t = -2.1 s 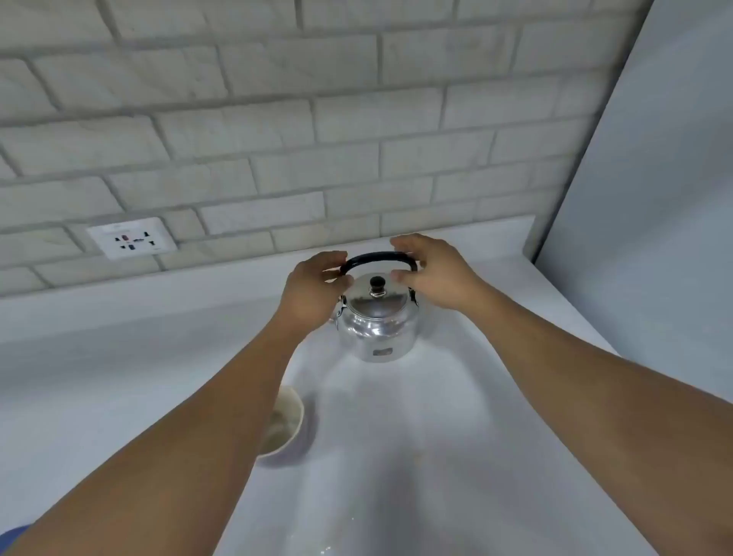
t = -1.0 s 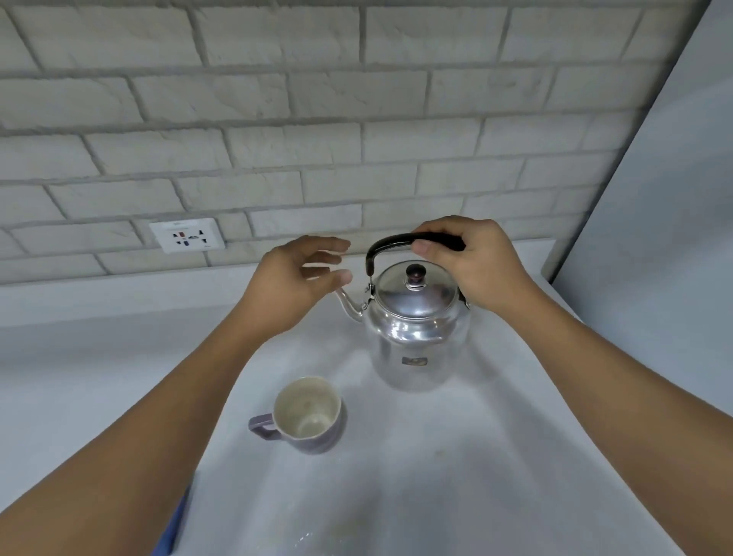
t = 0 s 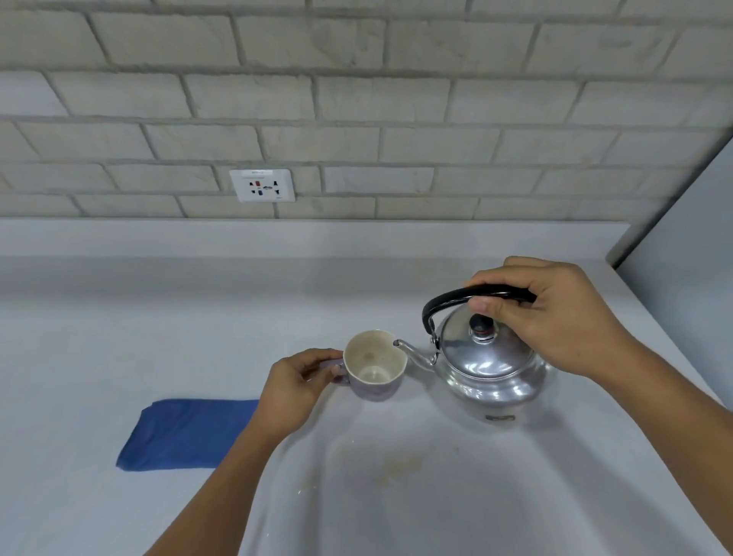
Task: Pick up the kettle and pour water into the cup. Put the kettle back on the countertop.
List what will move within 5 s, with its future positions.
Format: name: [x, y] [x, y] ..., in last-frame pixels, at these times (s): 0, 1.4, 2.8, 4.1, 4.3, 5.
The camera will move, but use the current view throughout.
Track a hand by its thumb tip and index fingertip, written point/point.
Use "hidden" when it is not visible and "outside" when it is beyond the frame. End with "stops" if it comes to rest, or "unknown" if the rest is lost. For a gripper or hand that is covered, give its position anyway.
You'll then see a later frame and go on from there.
silver kettle with black handle: [490, 367] [511, 360] [516, 348] [497, 340] [489, 327] [466, 308]
left hand: [335, 368]/[342, 356] [332, 367]/[340, 357] [332, 368]/[341, 357] [461, 295]/[466, 266] [458, 280]/[462, 262] [442, 272]/[445, 265]
right hand: [473, 305]/[465, 294] [437, 301]/[435, 301] [419, 298]/[423, 304] [504, 269]/[508, 257] [505, 264]/[505, 252] [489, 261]/[479, 251]

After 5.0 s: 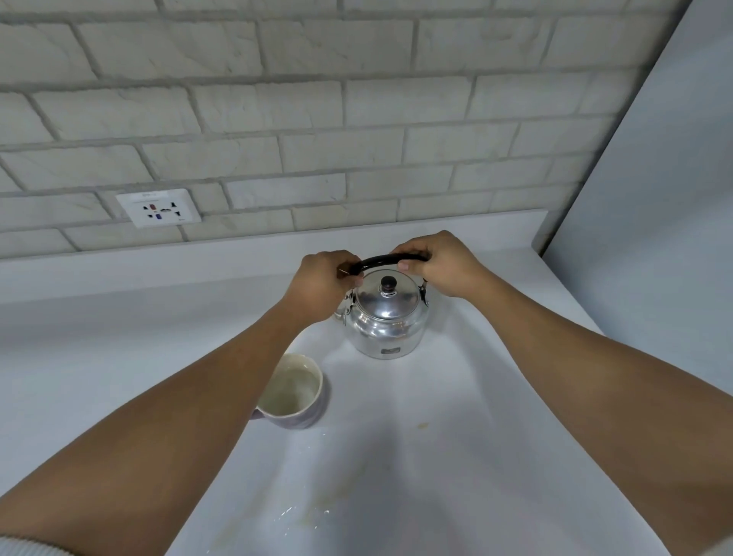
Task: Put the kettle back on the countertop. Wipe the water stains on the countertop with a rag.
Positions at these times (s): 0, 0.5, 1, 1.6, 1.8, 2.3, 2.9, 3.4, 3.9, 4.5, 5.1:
blue rag: [70, 515] [70, 515] [70, 515] [70, 515] [70, 515] [82, 514] [95, 551] outside outside [426, 544] [380, 518]
left hand: [357, 282]/[360, 275] [356, 283]/[360, 266] [265, 336]/[267, 305] [105, 493]/[115, 451] [66, 512]/[89, 467] [49, 512]/[67, 469] [80, 526]/[85, 509] outside outside/[299, 525] [199, 521]/[224, 471] [202, 519]/[225, 472]
right hand: [402, 266]/[391, 257] [398, 267]/[391, 250] [338, 295]/[325, 270] [171, 448]/[177, 417] [147, 477]/[162, 439] [146, 486]/[165, 475] [192, 490]/[187, 483] [391, 507]/[365, 494] [391, 516]/[410, 469] [409, 552]/[438, 495] [386, 526]/[377, 476]

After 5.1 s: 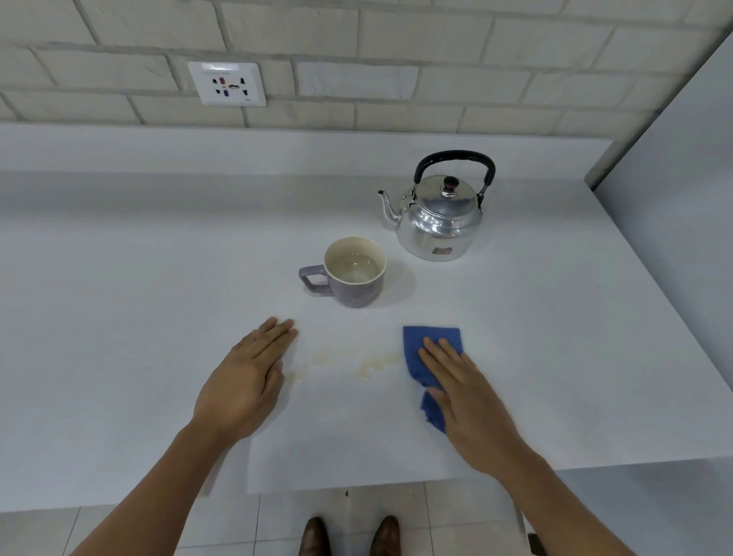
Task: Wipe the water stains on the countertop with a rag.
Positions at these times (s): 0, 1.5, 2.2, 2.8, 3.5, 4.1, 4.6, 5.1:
blue rag: [433, 373] [360, 410] [313, 410] [292, 383] [338, 429] [311, 373] [205, 343] [191, 360]
left hand: [276, 360]/[291, 330] [278, 403]/[273, 335] [256, 400]/[252, 337] [252, 400]/[250, 337] [306, 393]/[303, 364] [262, 354]/[264, 354] [147, 327]/[146, 327] [139, 355]/[118, 343]
right hand: [433, 384]/[425, 349] [357, 434]/[352, 387] [309, 439]/[299, 394] [290, 409]/[277, 367] [358, 455]/[372, 429] [352, 367]/[354, 360] [244, 326]/[249, 311] [233, 342]/[246, 325]

